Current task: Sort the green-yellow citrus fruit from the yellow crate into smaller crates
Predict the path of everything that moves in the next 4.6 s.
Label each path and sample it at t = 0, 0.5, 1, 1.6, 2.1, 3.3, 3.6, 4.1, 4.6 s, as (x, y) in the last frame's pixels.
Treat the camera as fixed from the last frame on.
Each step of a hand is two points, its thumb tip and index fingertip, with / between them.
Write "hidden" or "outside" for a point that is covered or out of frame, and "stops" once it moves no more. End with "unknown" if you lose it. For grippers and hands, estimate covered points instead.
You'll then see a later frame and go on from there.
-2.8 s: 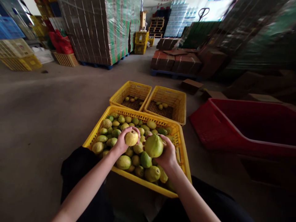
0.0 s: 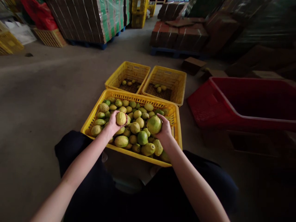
small yellow citrus fruit: (121, 118) (130, 126) (130, 119) (133, 123) (130, 115) (131, 124) (130, 126) (127, 119) (129, 123)
large smooth green citrus fruit: (154, 125) (145, 130) (142, 126) (145, 123) (145, 115) (146, 122) (147, 126) (148, 125) (153, 125)
left hand: (120, 111)/(124, 111) (129, 118)/(134, 119) (126, 115)/(133, 115) (134, 115)/(137, 115) (134, 121)/(131, 109) (133, 117)/(135, 123) (129, 116)/(136, 122) (126, 111)/(131, 114) (128, 113)/(136, 115)
right hand: (156, 114)/(155, 115) (144, 119)/(145, 121) (144, 118)/(141, 119) (146, 115)/(142, 118) (142, 125)/(150, 109) (150, 118)/(144, 115) (147, 118)/(143, 118) (150, 115)/(142, 117) (156, 116)/(149, 115)

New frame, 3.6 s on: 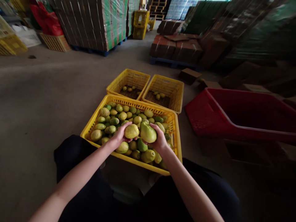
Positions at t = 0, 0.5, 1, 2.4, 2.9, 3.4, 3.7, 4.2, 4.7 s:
small yellow citrus fruit: (131, 131) (129, 124) (131, 128) (122, 124) (125, 122) (137, 123) (135, 122) (133, 120) (130, 126)
large smooth green citrus fruit: (148, 133) (150, 131) (154, 132) (151, 130) (146, 129) (151, 124) (151, 123) (149, 123) (144, 128)
left hand: (131, 122)/(137, 128) (129, 116)/(133, 119) (130, 119)/(138, 121) (120, 120)/(124, 119) (121, 117)/(128, 120) (140, 132)/(134, 117) (134, 129)/(131, 115) (128, 119)/(130, 113) (133, 129)/(138, 125)
right hand: (149, 124)/(144, 124) (152, 121)/(144, 123) (158, 122)/(151, 122) (154, 122)/(150, 124) (146, 124)/(145, 125) (143, 130)/(153, 117) (146, 131)/(157, 117) (154, 127)/(154, 119) (145, 130)/(144, 127)

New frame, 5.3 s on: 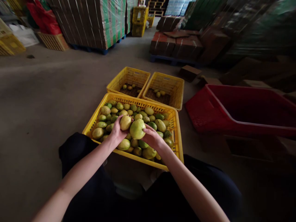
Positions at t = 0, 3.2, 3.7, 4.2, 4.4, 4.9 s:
large smooth green citrus fruit: (137, 129) hidden (169, 91) (166, 100) stops
large bumpy yellow-green citrus fruit: hidden hidden hidden hidden (138, 118) (139, 105)
left hand: (124, 115)/(127, 115) (122, 131)/(121, 129) (115, 128)/(115, 125) (118, 130)/(117, 128) (121, 127)/(120, 125) (124, 127)/(123, 123)

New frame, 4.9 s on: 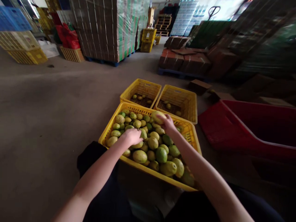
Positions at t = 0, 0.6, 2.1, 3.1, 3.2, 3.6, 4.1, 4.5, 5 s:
large bumpy yellow-green citrus fruit: (158, 118) (192, 149) (171, 142) (172, 154) (172, 154) (168, 154) (165, 145) (166, 146) (176, 152)
ribbed green citrus fruit: hidden hidden (147, 130) (158, 149) (157, 149) (153, 144) (149, 142) stops
left hand: (143, 139)/(141, 135) (127, 126)/(126, 125) (142, 120)/(151, 126) (155, 138)/(164, 143) (155, 138)/(164, 144) (148, 131)/(158, 137) (144, 134)/(148, 135) (145, 135)/(150, 138) (148, 129)/(154, 131)
right hand: (164, 111)/(164, 112) (197, 139)/(186, 139) (166, 147)/(168, 135) (159, 160)/(168, 144) (159, 160)/(168, 145) (157, 160)/(164, 144) (167, 141)/(163, 136) (167, 139)/(164, 141) (187, 137)/(168, 141)

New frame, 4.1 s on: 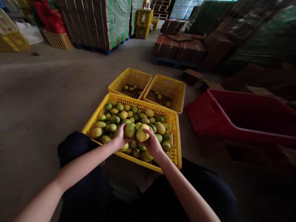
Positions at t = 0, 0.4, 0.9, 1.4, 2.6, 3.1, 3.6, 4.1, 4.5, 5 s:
large bumpy yellow-green citrus fruit: (143, 133) (144, 133) (150, 138) (147, 130) (146, 134) (144, 135) (148, 131) (149, 135) (149, 136) (159, 130)
ribbed green citrus fruit: (130, 130) (132, 131) (128, 130) (131, 134) (129, 124) (129, 131) (128, 125) (128, 128) (130, 131) (127, 119)
left hand: (126, 123)/(130, 124) (127, 124)/(132, 127) (126, 118)/(131, 120) (129, 122)/(135, 123) (126, 110)/(132, 118) (128, 117)/(134, 124) (124, 117)/(128, 117) (128, 117)/(133, 118) (130, 118)/(136, 121) (124, 112)/(131, 108)
right hand: (144, 129)/(143, 124) (145, 127)/(143, 128) (160, 123)/(144, 129) (152, 124)/(149, 120) (137, 140)/(151, 125) (137, 141)/(144, 126) (152, 126)/(149, 125) (153, 126)/(149, 126) (156, 125)/(148, 126) (164, 123)/(158, 120)

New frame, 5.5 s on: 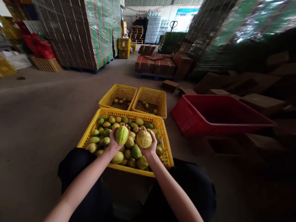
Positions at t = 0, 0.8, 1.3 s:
ribbed green citrus fruit: (122, 135) (121, 135) (124, 142)
left hand: (119, 127)/(123, 122) (117, 128)/(120, 127) (124, 129)/(128, 132)

